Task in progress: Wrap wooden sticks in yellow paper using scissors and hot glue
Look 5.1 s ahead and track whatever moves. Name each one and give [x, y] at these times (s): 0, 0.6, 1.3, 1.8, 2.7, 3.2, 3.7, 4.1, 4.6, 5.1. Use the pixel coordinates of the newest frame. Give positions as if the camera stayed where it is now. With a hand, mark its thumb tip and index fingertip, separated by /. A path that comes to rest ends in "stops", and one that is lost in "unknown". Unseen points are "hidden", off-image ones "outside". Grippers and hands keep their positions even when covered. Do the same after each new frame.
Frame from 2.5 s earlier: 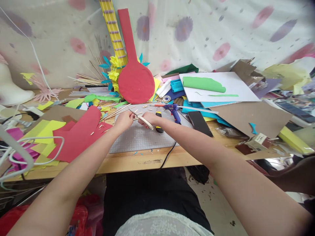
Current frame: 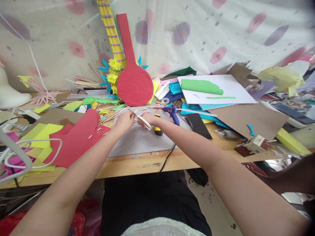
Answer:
white-handled scissors: [140, 118] [141, 117] [141, 117] [141, 116] [141, 117] [141, 131] stops
thin wooden stick: [135, 117] [135, 115] [135, 116] [135, 115] [122, 117] [111, 120] [127, 118] [128, 117] [124, 115] [123, 117]
short wooden stick piece: hidden hidden hidden hidden hidden hidden hidden hidden [141, 107] [143, 113]
left hand: [133, 115]/[134, 117] [134, 114]/[135, 120] [135, 114]/[134, 121] [134, 114]/[135, 119] [135, 111]/[137, 117] [124, 116]/[124, 119] [134, 117]/[134, 122] [135, 115]/[134, 121] [134, 112]/[132, 118] [132, 113]/[132, 114]
right hand: [139, 123]/[141, 125] [142, 123]/[143, 126] [141, 123]/[142, 125] [140, 122]/[141, 125] [141, 124]/[141, 125] [148, 138]/[147, 129] [135, 117]/[135, 117] [137, 113]/[140, 118] [139, 107]/[141, 114] [143, 114]/[142, 115]

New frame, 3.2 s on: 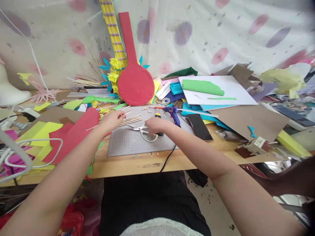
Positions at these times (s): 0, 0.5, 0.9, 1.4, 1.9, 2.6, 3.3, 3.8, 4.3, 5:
white-handled scissors: [142, 130] [142, 131] [142, 131] [142, 131] [142, 131] [142, 131] [142, 128] [143, 120] stops
thin wooden stick: [111, 119] [128, 118] [129, 117] [124, 115] [124, 117] hidden hidden hidden hidden hidden
short wooden stick piece: hidden hidden hidden [142, 107] [144, 113] [138, 115] [114, 114] [136, 120] stops
left hand: [124, 116]/[125, 118] [134, 116]/[134, 122] [136, 115]/[134, 121] [134, 112]/[133, 118] [133, 113]/[132, 114] [141, 118]/[140, 113] [117, 111]/[118, 112] [136, 120]/[138, 121] [135, 120]/[137, 125] [135, 121]/[136, 126]
right hand: [149, 138]/[148, 129] [136, 117]/[136, 117] [138, 113]/[141, 118] [140, 107]/[141, 114] [144, 114]/[143, 115] [137, 114]/[141, 114] [149, 132]/[148, 127] [142, 127]/[146, 118] [141, 129]/[147, 123] [141, 130]/[146, 123]

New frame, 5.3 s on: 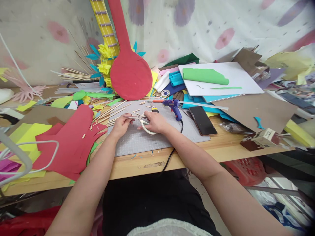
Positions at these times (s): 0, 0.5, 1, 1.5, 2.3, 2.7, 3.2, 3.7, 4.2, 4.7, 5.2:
white-handled scissors: [141, 119] [146, 116] [143, 120] [143, 120] [143, 119] [144, 117] [143, 120] [144, 115] [143, 119] [153, 108] [156, 107]
short wooden stick piece: [132, 119] [134, 115] [132, 118] [133, 119] [133, 118] [133, 115] [132, 119] [133, 114] [133, 117] [125, 111] [138, 100]
left hand: [132, 117]/[133, 122] [134, 117]/[136, 117] [134, 119]/[134, 121] [134, 119]/[134, 122] [134, 118]/[135, 121] [134, 117]/[136, 118] [133, 118]/[134, 118] [133, 116]/[135, 116] [134, 117]/[134, 118] [129, 112]/[129, 110] [138, 102]/[138, 101]
right hand: [139, 127]/[145, 119] [143, 121]/[149, 117] [142, 125]/[147, 120] [141, 125]/[147, 120] [143, 124]/[148, 120] [144, 121]/[150, 119] [142, 125]/[147, 121] [142, 119]/[149, 119] [142, 123]/[148, 121] [152, 112]/[158, 111] [156, 113]/[161, 108]

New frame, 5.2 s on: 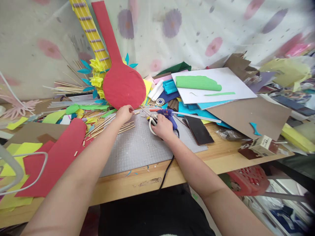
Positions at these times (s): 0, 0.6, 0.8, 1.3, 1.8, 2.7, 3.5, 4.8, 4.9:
left hand: [133, 113]/[133, 112] [135, 113]/[137, 110] [134, 110]/[135, 111] [138, 115]/[138, 114] [135, 118]/[136, 115] [128, 125]/[126, 128] [123, 123]/[124, 121] [118, 115]/[119, 114] [118, 119]/[118, 117]
right hand: [151, 124]/[156, 119] [151, 125]/[157, 121] [151, 124]/[157, 121] [151, 124]/[157, 121] [151, 121]/[156, 118] [154, 123]/[157, 119] [154, 124]/[156, 119] [149, 124]/[149, 119] [148, 124]/[149, 119]

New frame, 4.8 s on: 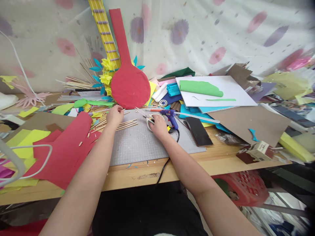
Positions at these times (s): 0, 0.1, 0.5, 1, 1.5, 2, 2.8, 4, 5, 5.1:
white-handled scissors: [147, 119] [147, 118] [150, 116] [150, 119] [146, 116] [143, 124] [142, 126] stops
thin wooden stick: hidden hidden hidden [117, 119] [130, 122] [129, 122] [131, 122] [131, 122] [129, 121] [129, 120]
left hand: [123, 111]/[123, 110] [123, 115]/[122, 113] [119, 119]/[121, 115] [122, 118]/[121, 118] [135, 120]/[133, 120] [132, 121]/[135, 120] [134, 121]/[136, 121] [134, 121]/[136, 123] [131, 119]/[132, 122] [131, 119]/[132, 121]
right hand: [151, 122]/[152, 117] [151, 122]/[152, 117] [153, 121]/[154, 116] [152, 122]/[154, 118] [146, 120]/[151, 117] [140, 130]/[145, 124] [138, 131]/[144, 127] [136, 129]/[143, 126] stops

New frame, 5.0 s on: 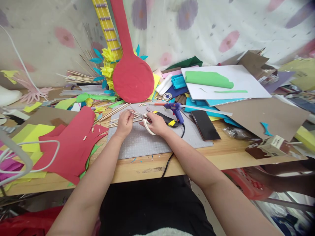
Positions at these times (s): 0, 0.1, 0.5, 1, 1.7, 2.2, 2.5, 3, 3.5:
white-handled scissors: [143, 119] [143, 118] [142, 118] [145, 113] [148, 116] stops
thin wooden stick: [132, 115] [132, 114] [131, 114] [130, 116] [106, 122] hidden hidden hidden hidden
bundle of wooden sticks: [115, 123] [115, 123] [115, 123] [115, 123] [115, 123] [127, 120] [126, 122] [113, 108] [123, 104]
left hand: [134, 113]/[136, 116] [134, 113]/[135, 115] [133, 113]/[134, 117] [134, 113]/[136, 116] [127, 115]/[126, 118] [137, 125]/[134, 113] [134, 121]/[131, 121] [113, 100]/[115, 103] [129, 109]/[129, 109]
right hand: [140, 123]/[147, 122] [139, 123]/[146, 121] [138, 124]/[146, 122] [142, 116]/[148, 116] [150, 119]/[154, 113] [150, 119]/[150, 116] stops

